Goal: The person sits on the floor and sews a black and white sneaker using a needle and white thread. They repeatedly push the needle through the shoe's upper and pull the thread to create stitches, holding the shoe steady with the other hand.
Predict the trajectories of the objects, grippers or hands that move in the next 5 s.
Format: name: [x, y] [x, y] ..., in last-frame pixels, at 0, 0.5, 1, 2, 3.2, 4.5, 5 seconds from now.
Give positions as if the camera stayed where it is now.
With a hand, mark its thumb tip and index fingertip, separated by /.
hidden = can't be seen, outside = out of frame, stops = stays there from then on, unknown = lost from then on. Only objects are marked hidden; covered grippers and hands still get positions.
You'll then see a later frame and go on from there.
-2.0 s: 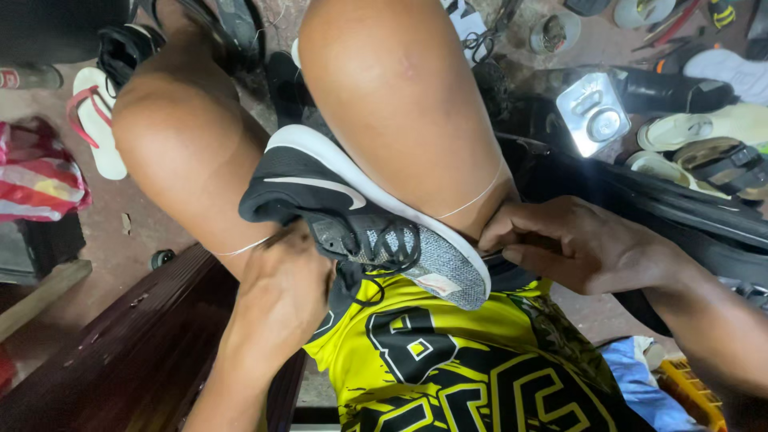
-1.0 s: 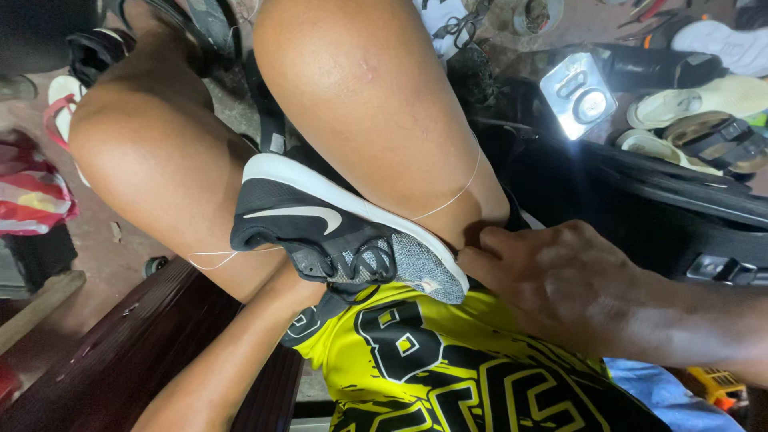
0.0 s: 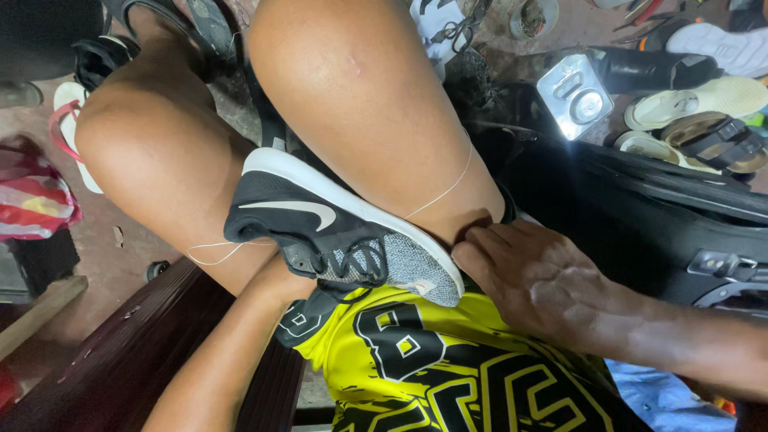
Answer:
black and white sneaker: [343, 228] [341, 235] [346, 228] [322, 230] [327, 238] [340, 233] [341, 236]
sewing needle with handle (awl): hidden [467, 255] [484, 241] [510, 264] hidden [473, 246] [479, 248]
white thread: [446, 192] [444, 193] [444, 193] [444, 205] [454, 267] [226, 271] [220, 272]
left hand: [331, 251]/[355, 230] [322, 272]/[350, 250] [424, 314]/[400, 283] [402, 287]/[418, 251] [476, 326]/[457, 207] [132, 287]/[144, 343] [284, 282]/[284, 266]
right hand: [485, 272]/[474, 263] [482, 257]/[528, 245] [491, 261]/[549, 245] [493, 290]/[480, 283] [635, 145]/[630, 144] [439, 281]/[438, 238] [442, 289]/[435, 241]

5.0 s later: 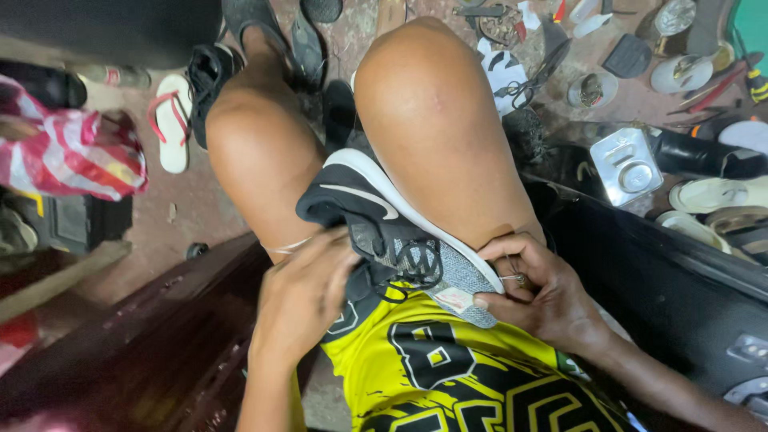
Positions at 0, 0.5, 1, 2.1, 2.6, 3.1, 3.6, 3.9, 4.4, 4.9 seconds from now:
black and white sneaker: [398, 238] [391, 246] [389, 246] [389, 248] [401, 245] [380, 243] [363, 228] [364, 231] [377, 255] [368, 254]
sewing needle with handle (awl): [521, 274] [566, 317] [555, 281] [510, 227] [519, 229] [540, 241] [460, 313] [463, 310] [486, 305] [485, 280]
white thread: [294, 246] [496, 297] [504, 297] [518, 210] [311, 250] [519, 221] stops
left hand: [343, 268]/[346, 253] [365, 277]/[357, 271] [346, 275]/[363, 250] [355, 281]/[349, 274] [426, 320]/[428, 241] [409, 331]/[393, 227] [420, 330]/[391, 221] [428, 325]/[405, 235] [441, 342]/[457, 327] [429, 344]/[450, 335]
right hand: [479, 306]/[480, 260] [529, 353]/[515, 255] [516, 291]/[538, 293] [485, 241]/[504, 270] [512, 242]/[509, 277] [547, 254]/[528, 228] [494, 332]/[463, 306] [499, 327]/[468, 302] [538, 337]/[503, 299] [510, 325]/[484, 291]

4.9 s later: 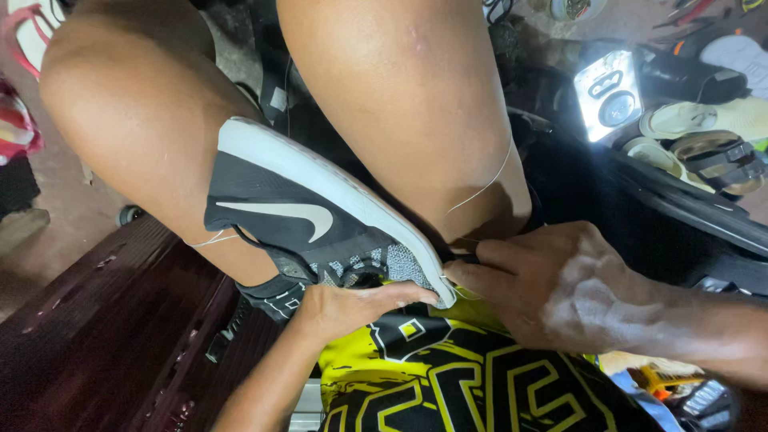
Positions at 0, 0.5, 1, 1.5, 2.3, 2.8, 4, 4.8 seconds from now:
black and white sneaker: [322, 216] [328, 208] [330, 214] [333, 208] [332, 209] [350, 195] [366, 198] [373, 205]
white thread: [486, 186] [486, 186] [486, 186] [486, 186] [486, 186] [282, 266] [266, 281] [501, 184]
left hand: [397, 307]/[418, 293] [404, 284]/[432, 269] [412, 305]/[410, 276] [406, 279]/[426, 265] [424, 290]/[420, 270] [198, 257]/[213, 258] [213, 288]/[199, 298] [339, 237]/[351, 224]
right hand: [484, 302]/[456, 268] [479, 287]/[477, 270] [489, 294]/[465, 268] [489, 300]/[472, 279] [494, 284]/[482, 273] [491, 257]/[479, 250] [506, 252]/[483, 237] [523, 250]/[493, 231]

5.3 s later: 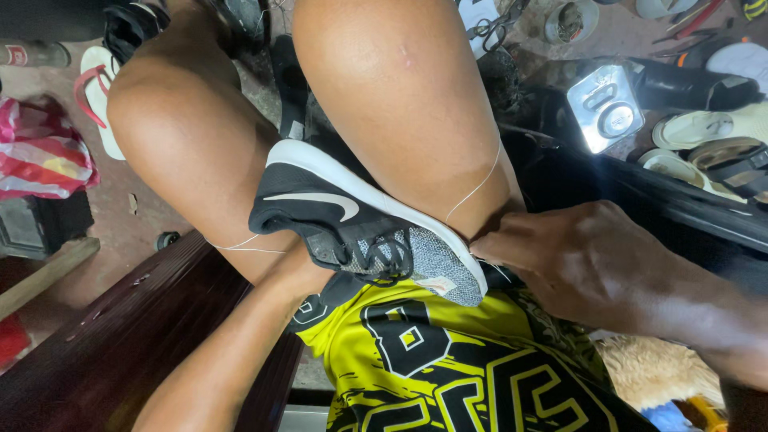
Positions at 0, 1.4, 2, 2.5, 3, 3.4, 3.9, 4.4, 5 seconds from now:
black and white sneaker: [366, 226] [361, 225] [356, 227] [368, 223] [352, 218] [350, 221] [342, 217] [345, 216] [349, 216]
sewing needle with handle (awl): [478, 256] [482, 251] [494, 248] [517, 248] [518, 250] [502, 254] [553, 266] hidden hidden
white thread: [480, 186] [473, 184] [467, 186] [468, 187] [474, 188] [474, 191] [487, 269] [478, 265] [481, 256]
left hand: [367, 238]/[379, 216] [349, 257]/[358, 234] [348, 256]/[358, 233] [269, 258]/[273, 236] [515, 267]/[511, 249] [479, 267]/[489, 252] [466, 275]/[494, 224] [490, 311]/[495, 201] [503, 294]/[503, 171]
right hand: [518, 264]/[479, 247] [484, 267]/[514, 252] [508, 254]/[544, 239] [545, 255]/[606, 257] [525, 257]/[575, 247] [515, 263]/[518, 253] [518, 289]/[522, 296] [501, 233]/[505, 240] [515, 276]/[498, 238]

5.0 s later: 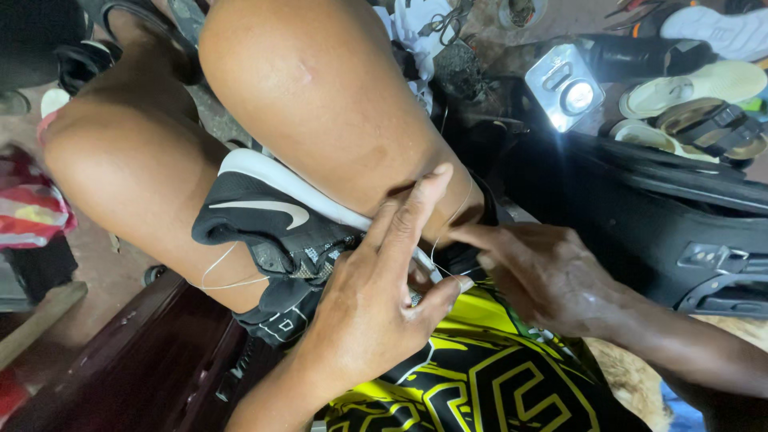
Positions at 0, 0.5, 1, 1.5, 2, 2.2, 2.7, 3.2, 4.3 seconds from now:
black and white sneaker: [300, 222] [321, 236] [311, 235] [316, 232] [314, 245] [312, 244] [312, 242] [312, 240] [281, 233]
sewing needle with handle (awl): hidden hidden [450, 255] [452, 243] [469, 236] [478, 233] [503, 222] [442, 190] [470, 189]
white thread: [444, 246] [459, 244] [232, 257] [264, 251] [447, 277] [439, 278] [453, 276] [467, 200] [427, 217]
left hand: [463, 283]/[438, 155] [243, 287]/[241, 271] [154, 267]/[147, 331] [195, 285]/[218, 267] [300, 278]/[295, 253] [303, 281]/[299, 258] [295, 279]/[296, 256] [298, 275]/[296, 255] [304, 282]/[291, 230]
right hand: [485, 262]/[462, 226] [457, 289]/[442, 224] [412, 293]/[406, 244] [417, 290]/[411, 237] [476, 334]/[448, 223] [434, 338]/[410, 225] [479, 237]/[489, 247] [431, 215]/[450, 242] [445, 203]/[440, 221]

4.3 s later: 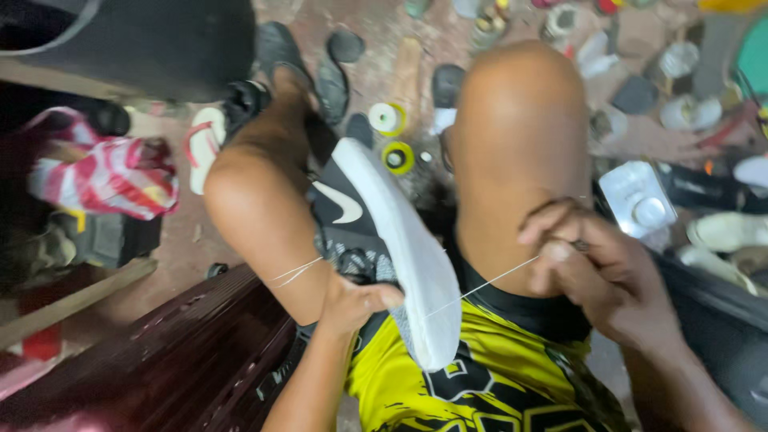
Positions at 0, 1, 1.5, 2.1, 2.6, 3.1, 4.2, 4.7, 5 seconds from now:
black and white sneaker: [384, 252] [362, 246] [356, 228] [364, 258] [342, 222] [349, 215] [388, 230] [402, 246] [403, 246]
sewing needle with handle (awl): [576, 246] hidden hidden hidden [667, 152] [397, 315] [465, 317] [499, 310] [497, 305]
white thread: [494, 280] [311, 259] stops
left hand: [398, 295]/[393, 251] [335, 278]/[365, 217] [318, 255]/[347, 192] [340, 332]/[358, 239] [349, 327]/[346, 221] [377, 324]/[359, 218] [434, 338]/[412, 233] [468, 342]/[458, 288] [479, 338]/[462, 294]
right hand: [552, 252]/[544, 266] [447, 19]/[449, 3] [462, 38]/[462, 28] [521, 117]/[520, 112] [710, 69]/[704, 64] [430, 330]/[395, 303] [507, 332]/[467, 307] [544, 330]/[512, 303] [531, 323]/[499, 299]

